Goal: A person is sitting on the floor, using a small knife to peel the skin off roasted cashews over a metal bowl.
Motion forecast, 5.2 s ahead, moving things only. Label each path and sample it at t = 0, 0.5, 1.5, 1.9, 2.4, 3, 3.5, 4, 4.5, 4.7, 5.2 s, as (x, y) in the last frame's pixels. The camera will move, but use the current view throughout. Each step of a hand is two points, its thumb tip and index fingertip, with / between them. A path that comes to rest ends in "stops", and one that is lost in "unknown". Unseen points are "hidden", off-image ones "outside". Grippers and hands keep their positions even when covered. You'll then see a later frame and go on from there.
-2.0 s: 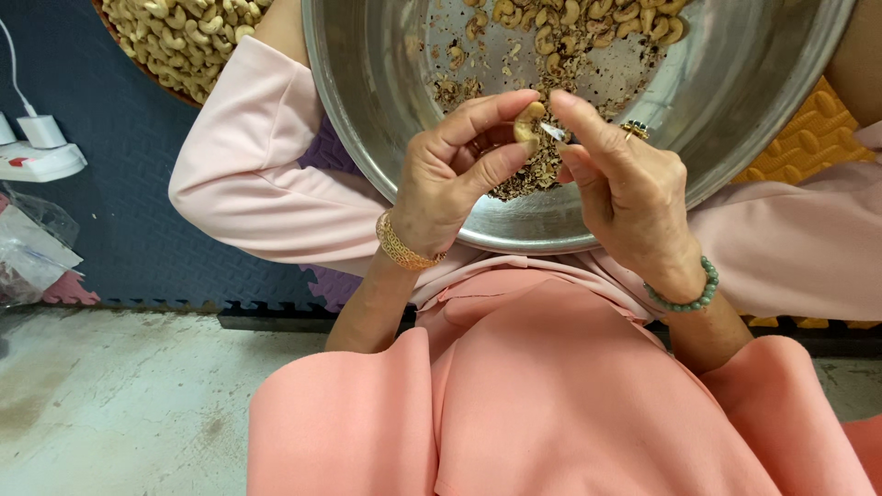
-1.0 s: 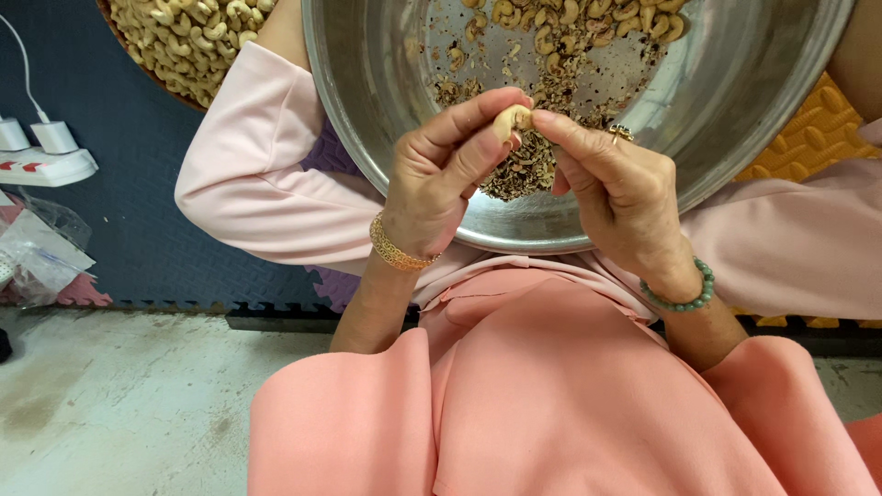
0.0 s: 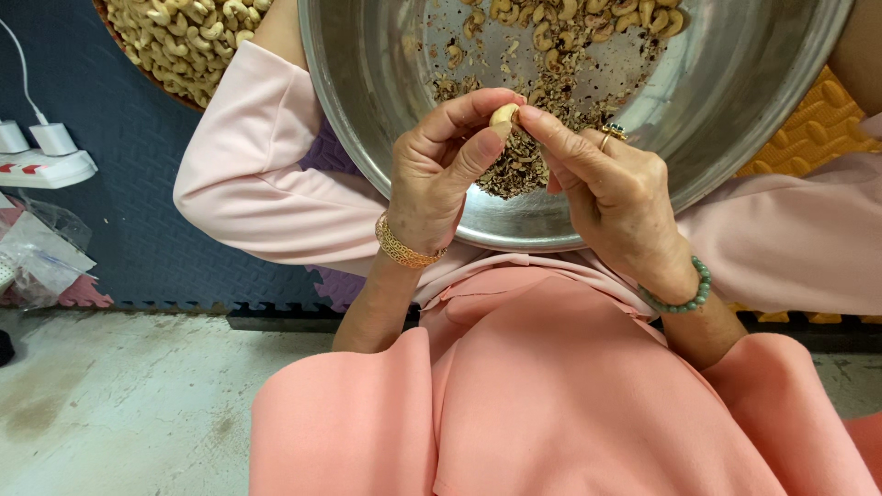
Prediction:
pale cashew nut: (504, 116) (509, 116) (495, 122) (512, 126) (498, 129) (501, 130) (518, 140) (524, 151) (514, 151) (512, 153) (512, 173)
small dark-handled knife: hidden hidden hidden (576, 139) (546, 140) (560, 150) (584, 134) (583, 141) (580, 150) (575, 152) (572, 160)
left hand: (500, 137)/(508, 100) (500, 136)/(508, 101) (476, 117)/(494, 87) (498, 130)/(509, 93) (485, 126)/(493, 101) (497, 136)/(496, 111) (513, 166)/(504, 141) (528, 182)/(515, 140) (509, 168)/(507, 133) (507, 169)/(505, 136) (500, 178)/(505, 158)
right hand: (572, 152)/(531, 117) (568, 144)/(533, 115) (540, 175)/(524, 118) (525, 147)/(537, 139) (548, 150)/(527, 103) (511, 152)/(525, 136) (540, 135)/(537, 125) (538, 141)/(537, 137) (532, 144)/(537, 140) (528, 145)/(528, 140) (529, 159)/(530, 161)

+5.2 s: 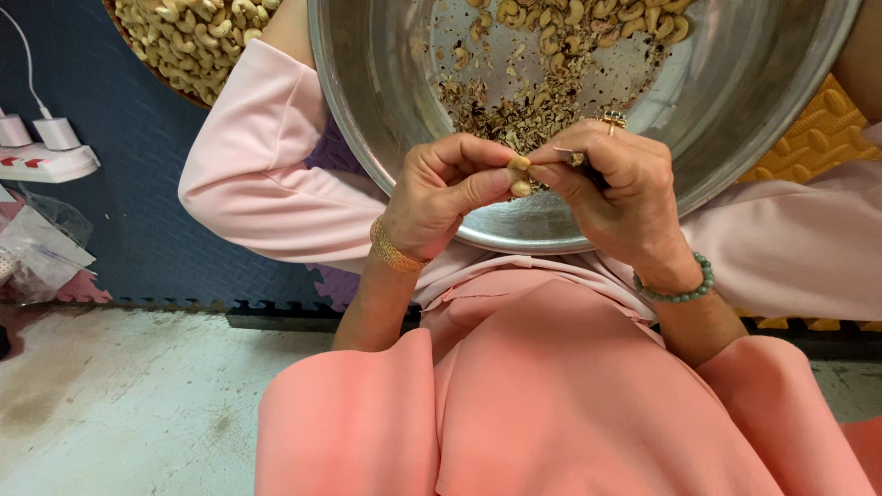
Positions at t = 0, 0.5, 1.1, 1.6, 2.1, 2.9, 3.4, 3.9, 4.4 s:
pale cashew nut: (520, 175) (517, 180) (523, 145) (518, 141) (518, 141) (523, 139) stops
small dark-handled knife: (580, 163) (579, 165) (576, 144) (548, 160) hidden hidden hidden (558, 158) (554, 158)
left hand: (507, 180)/(512, 160) (503, 184)/(510, 165) (513, 155)/(520, 122) (507, 152)/(512, 110) (505, 151)/(509, 115) (507, 150)/(514, 117) (508, 150)/(517, 118) (504, 148)/(514, 112) (509, 151)/(520, 118)
right hand: (537, 161)/(537, 163) (538, 163)/(537, 171) (559, 150)/(540, 116) (559, 168)/(531, 134) (554, 173)/(527, 149) (550, 166)/(533, 143) (554, 153)/(533, 137) (558, 169)/(544, 135) (560, 164)/(546, 128)

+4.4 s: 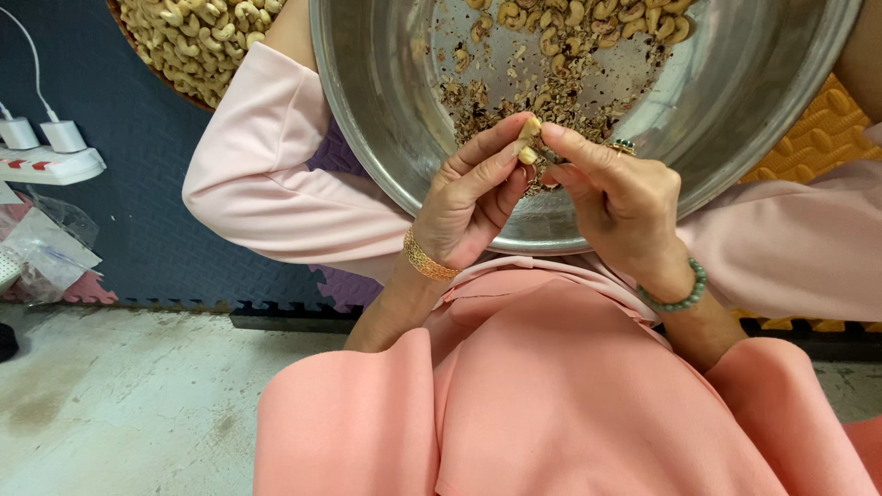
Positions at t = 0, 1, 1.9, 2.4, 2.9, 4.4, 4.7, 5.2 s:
pale cashew nut: (529, 139) (543, 159) (538, 157) (541, 164) (530, 154) (501, 127) (511, 125) (513, 125)
left hand: (509, 151)/(520, 118) (518, 164)/(536, 138) (516, 155)/(532, 128) (521, 159)/(535, 135) (516, 159)/(526, 125) (504, 131)/(492, 111) (509, 133)/(497, 114) (513, 132)/(499, 114)
right hand: (559, 165)/(545, 129) (579, 153)/(564, 130) (575, 171)/(548, 140) (577, 166)/(552, 135) (582, 156)/(559, 126) (548, 170)/(533, 137) (544, 165)/(531, 136) (549, 163)/(539, 133)

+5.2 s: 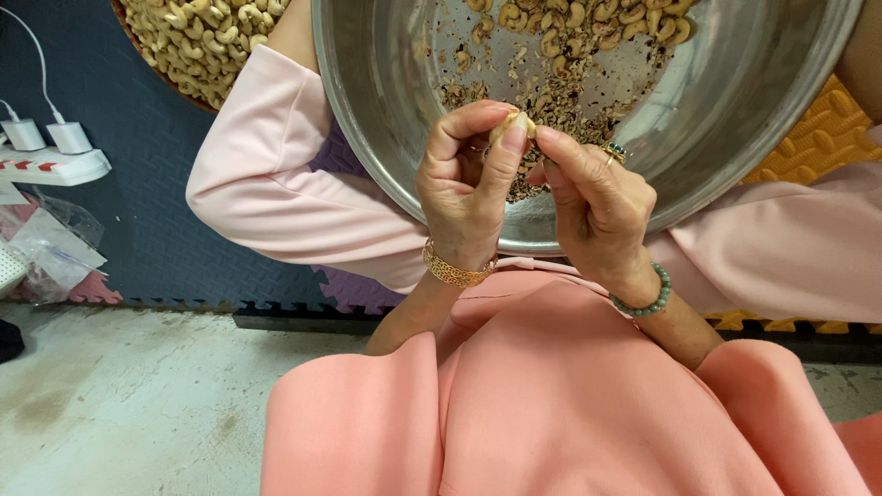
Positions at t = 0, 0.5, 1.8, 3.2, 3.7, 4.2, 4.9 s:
pale cashew nut: (514, 127) (517, 128) (534, 138) (531, 130) (536, 132) (537, 136) (533, 143)
left hand: (514, 133)/(500, 115) (517, 139)/(500, 121) (530, 143)/(522, 117) (514, 132)/(517, 103) (517, 132)/(518, 109) (518, 137)/(519, 112) (519, 147)/(518, 119)
right hand: (550, 164)/(539, 134) (554, 161)/(539, 133) (571, 163)/(556, 136) (583, 168)/(569, 137) (587, 157)/(558, 139) stops

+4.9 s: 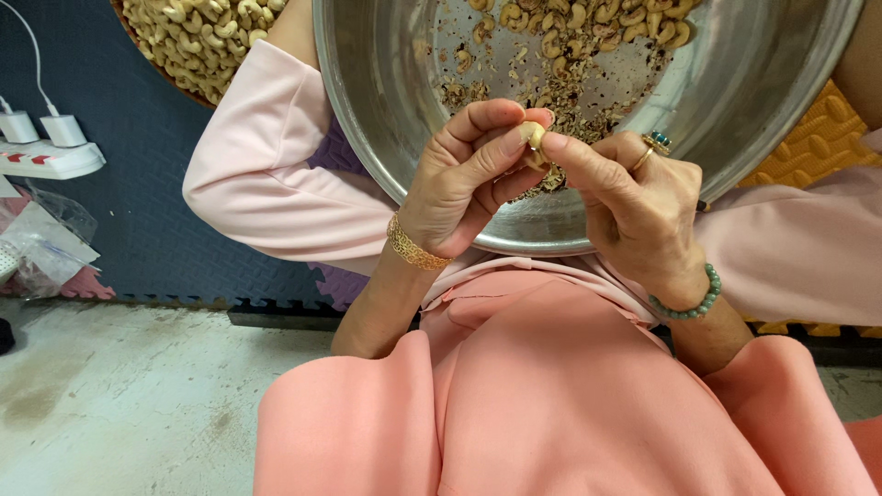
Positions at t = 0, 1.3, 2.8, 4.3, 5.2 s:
pale cashew nut: (533, 141) (546, 148) (513, 135) (520, 125) (527, 137)
left hand: (519, 144)/(518, 116) (531, 157)/(536, 122) (507, 150)/(519, 111) (511, 143)/(503, 113) (517, 152)/(513, 122)
right hand: (591, 156)/(556, 140) (595, 158)/(567, 142) (607, 158)/(578, 140) (582, 147)/(549, 131) (592, 150)/(552, 138)

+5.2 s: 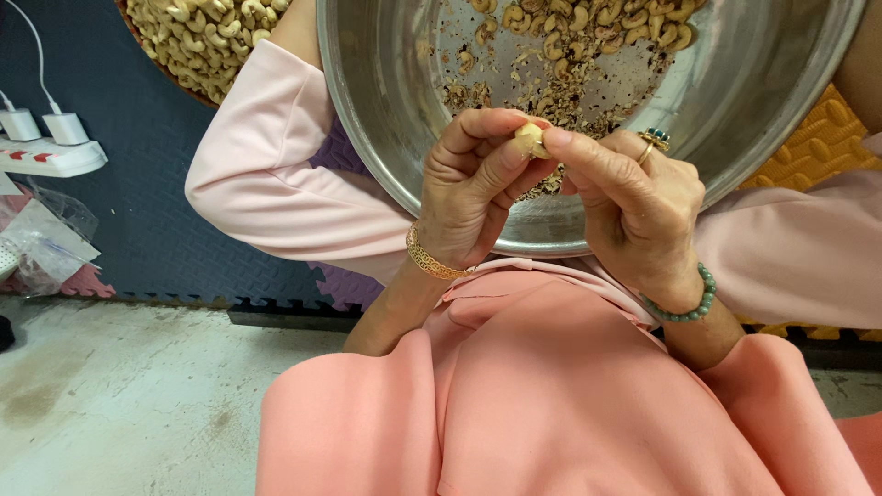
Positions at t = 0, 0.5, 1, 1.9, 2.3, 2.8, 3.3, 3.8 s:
pale cashew nut: (531, 139) (535, 150) (539, 158) (517, 120) (516, 123) (520, 127) (521, 133) (519, 136)
left hand: (520, 154)/(517, 124) (522, 163)/(522, 133) (528, 174)/(530, 134) (506, 138)/(498, 102) (509, 139)/(500, 108) (511, 141)/(505, 113) (513, 148)/(509, 112) (511, 155)/(507, 118)
right hand: (596, 152)/(556, 140) (596, 157)/(558, 147) (589, 158)/(557, 149) (566, 152)/(548, 122) (573, 152)/(547, 127) (579, 148)/(550, 130) (584, 156)/(550, 134) (591, 154)/(547, 137)

